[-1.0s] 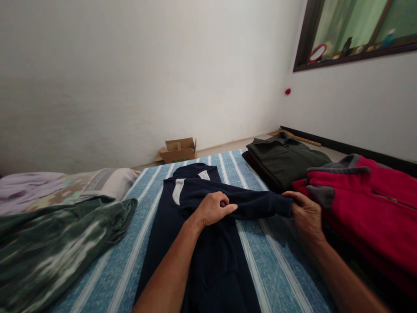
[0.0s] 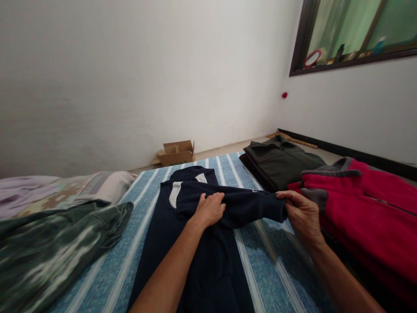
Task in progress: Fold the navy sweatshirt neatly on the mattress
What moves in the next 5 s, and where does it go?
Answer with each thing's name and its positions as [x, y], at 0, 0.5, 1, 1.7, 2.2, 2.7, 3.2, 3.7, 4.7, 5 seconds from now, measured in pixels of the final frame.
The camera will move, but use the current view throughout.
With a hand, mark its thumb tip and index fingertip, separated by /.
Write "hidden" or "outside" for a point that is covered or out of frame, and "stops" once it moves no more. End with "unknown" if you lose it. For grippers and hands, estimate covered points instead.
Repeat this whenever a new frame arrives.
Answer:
navy sweatshirt: [195, 233] [196, 226] [195, 225] [194, 224] [195, 223] [194, 223] [195, 224] [195, 226] [196, 233] [198, 234]
left hand: [225, 204]/[226, 197] [226, 190]/[231, 190] [228, 188]/[230, 188] [240, 194]/[239, 190] [245, 196]/[243, 195] [253, 202]/[252, 196] [258, 205]/[256, 194] [263, 206]/[256, 193] [255, 206]/[251, 194] [219, 196]/[215, 190]
right hand: [281, 200]/[278, 197] [282, 201]/[276, 199] [282, 200]/[281, 194] [271, 202]/[268, 192] [270, 203]/[266, 187] [274, 203]/[272, 184] [277, 200]/[275, 187] [278, 199]/[276, 189] [263, 214]/[257, 212] [262, 215]/[258, 216]

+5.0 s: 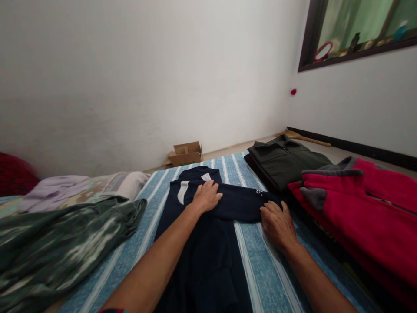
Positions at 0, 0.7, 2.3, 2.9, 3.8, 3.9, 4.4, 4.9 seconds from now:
left hand: [222, 194]/[219, 189] [197, 202]/[197, 195] unknown
right hand: [263, 213]/[259, 214] [264, 214]/[260, 215] [264, 214]/[259, 213] [264, 214]/[260, 214] [264, 214]/[261, 215] [264, 214]/[261, 216] [265, 214]/[261, 215] [254, 219]/[257, 225]

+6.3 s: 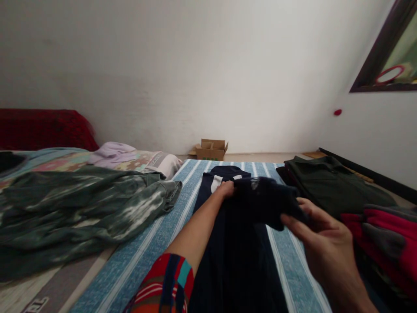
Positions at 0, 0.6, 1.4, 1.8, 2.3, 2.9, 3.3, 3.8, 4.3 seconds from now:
navy sweatshirt: [233, 224] [232, 223] [231, 222] [232, 225] [232, 231] [230, 240] [230, 241] stops
left hand: [242, 189]/[238, 186] [231, 182]/[230, 179] [226, 187]/[225, 171] [231, 189]/[233, 188] [222, 199]/[221, 199] [218, 232]/[211, 227] [213, 234]/[213, 217] [216, 241]/[210, 227] [209, 248]/[205, 230]
right hand: [283, 219]/[289, 217] [220, 298]/[222, 297] unknown

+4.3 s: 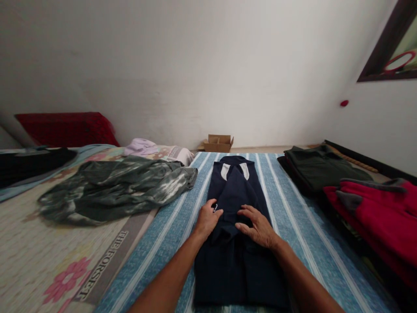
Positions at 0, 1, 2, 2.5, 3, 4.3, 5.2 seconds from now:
left hand: [221, 210]/[218, 199] [222, 207]/[219, 198] [224, 203]/[219, 195] [219, 209]/[216, 199] [231, 216]/[232, 216] [240, 211]/[236, 199] [243, 199]/[236, 188]
right hand: [237, 226]/[237, 215] [240, 222]/[239, 222] [244, 228]/[244, 226] [245, 230]/[243, 230] [245, 232]/[237, 227] [248, 212]/[241, 207] [234, 200]/[237, 188]

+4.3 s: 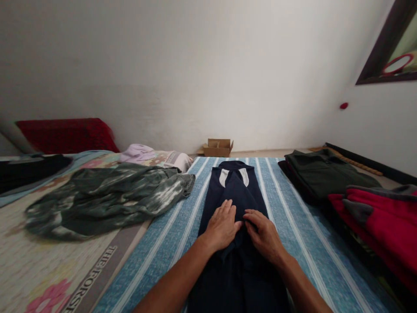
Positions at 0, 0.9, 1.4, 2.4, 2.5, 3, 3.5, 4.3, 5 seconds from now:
left hand: [239, 222]/[235, 207] [242, 208]/[235, 195] [239, 201]/[234, 191] [231, 202]/[228, 193] [227, 213]/[227, 202] outside/[232, 264] outside/[232, 266] [208, 283]/[227, 250] [214, 261]/[227, 245]
right hand: [248, 223]/[240, 217] [233, 209]/[236, 195] [232, 209]/[237, 195] outside/[238, 271] outside/[239, 285] outside/[225, 285] [252, 302]/[225, 269] [262, 297]/[228, 267] [302, 310]/[275, 265]

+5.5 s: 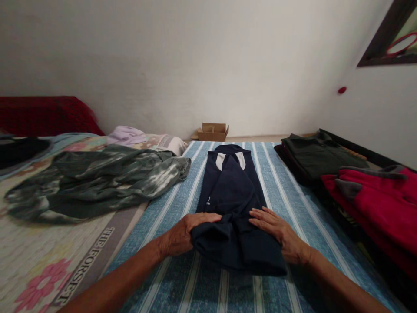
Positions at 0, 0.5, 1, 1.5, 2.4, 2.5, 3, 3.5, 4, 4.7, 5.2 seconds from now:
navy sweatshirt: [233, 209] [243, 246] [245, 229] [235, 202] [239, 199] [239, 200] [235, 198] stops
right hand: [260, 248]/[248, 223] [319, 303]/[281, 274] [291, 244]/[275, 231] [244, 177]/[245, 179] [249, 176]/[251, 182] [250, 175]/[253, 182] [238, 180]/[239, 177] [235, 192]/[237, 182] [244, 188]/[246, 181] [242, 207]/[246, 195] [240, 231]/[238, 210]

